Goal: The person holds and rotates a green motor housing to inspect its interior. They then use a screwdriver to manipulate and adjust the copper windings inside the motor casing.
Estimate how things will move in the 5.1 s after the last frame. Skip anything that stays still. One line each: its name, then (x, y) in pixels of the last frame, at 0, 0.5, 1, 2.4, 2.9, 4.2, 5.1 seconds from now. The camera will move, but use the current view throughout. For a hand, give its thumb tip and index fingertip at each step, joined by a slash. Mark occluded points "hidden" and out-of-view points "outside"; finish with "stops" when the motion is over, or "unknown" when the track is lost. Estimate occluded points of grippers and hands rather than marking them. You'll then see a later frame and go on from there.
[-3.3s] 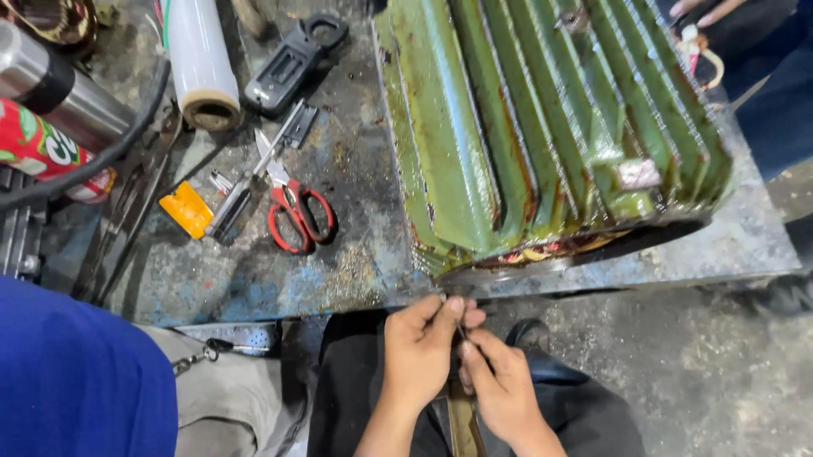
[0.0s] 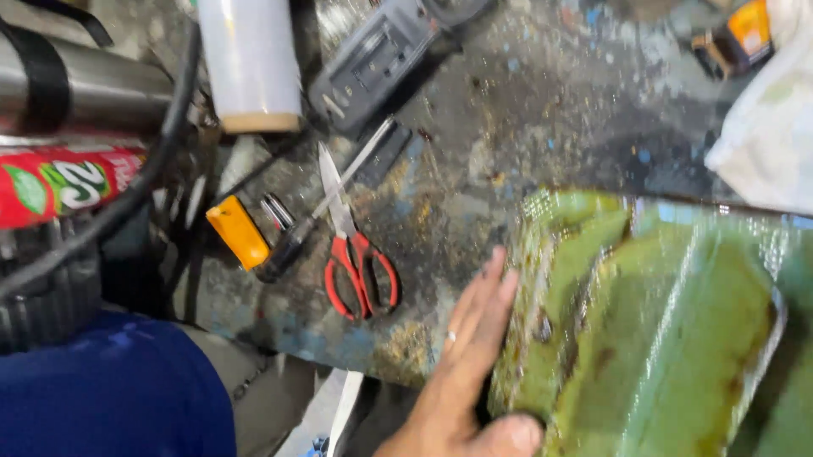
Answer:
left hand: (525, 424)/(509, 275) outside/(503, 350) (380, 432)/(378, 402) outside outside outside outside

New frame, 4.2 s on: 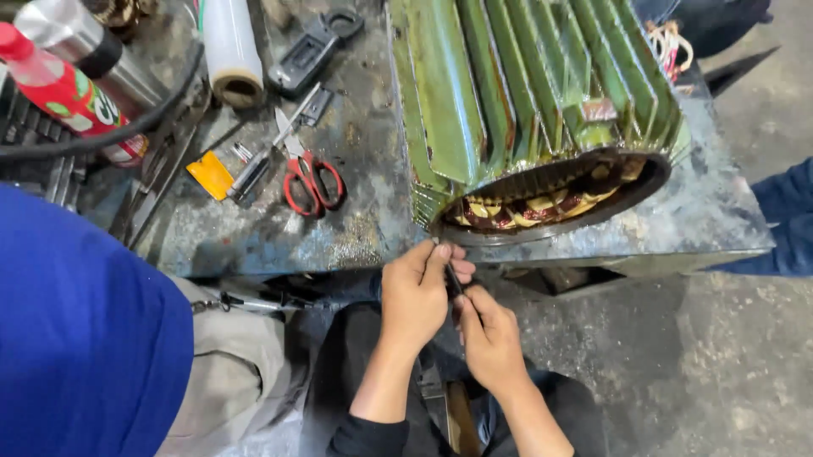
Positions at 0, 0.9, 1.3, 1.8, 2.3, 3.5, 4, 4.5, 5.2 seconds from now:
yellow and grey screwdriver: (459, 292) (450, 297) (448, 301) (450, 295) (449, 294) (447, 291) (445, 286) stops
right hand: (463, 299)/(453, 322) (449, 306)/(447, 331) (456, 297)/(441, 295) (456, 300)/(448, 287) (456, 298)/(446, 283) (451, 283)/(437, 276) (450, 277)/(439, 274) (450, 274)/(433, 273) (448, 276)/(432, 275)

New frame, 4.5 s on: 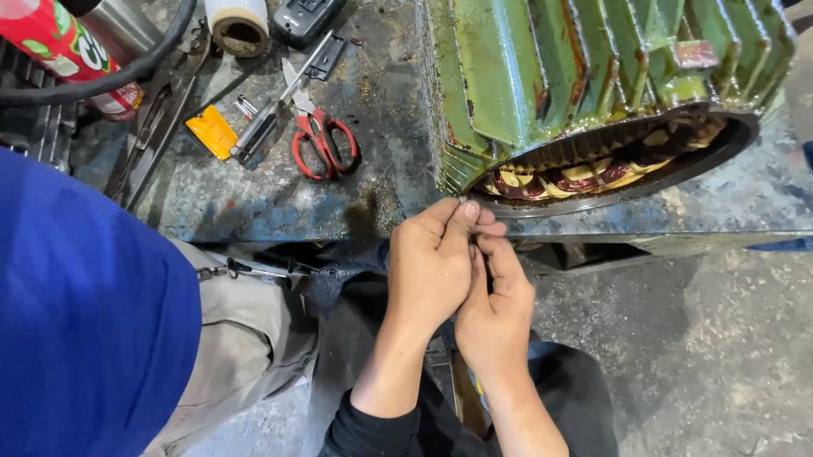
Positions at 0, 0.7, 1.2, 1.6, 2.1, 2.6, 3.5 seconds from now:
yellow and grey screwdriver: (474, 258) (471, 257) (466, 259) (468, 253) (461, 260) (407, 293) (377, 156)
left hand: (474, 208)/(496, 223) (471, 207)/(495, 220) (468, 208)/(490, 222) (471, 200)/(496, 215) (459, 206)/(482, 219) (363, 201)/(387, 209) (388, 263)/(341, 183)
right hand: (478, 246)/(459, 244) (476, 248)/(458, 246) (474, 247)/(457, 244) (473, 243)/(456, 239) (468, 247)/(451, 245) (416, 337)/(410, 280) (414, 259)/(422, 167)

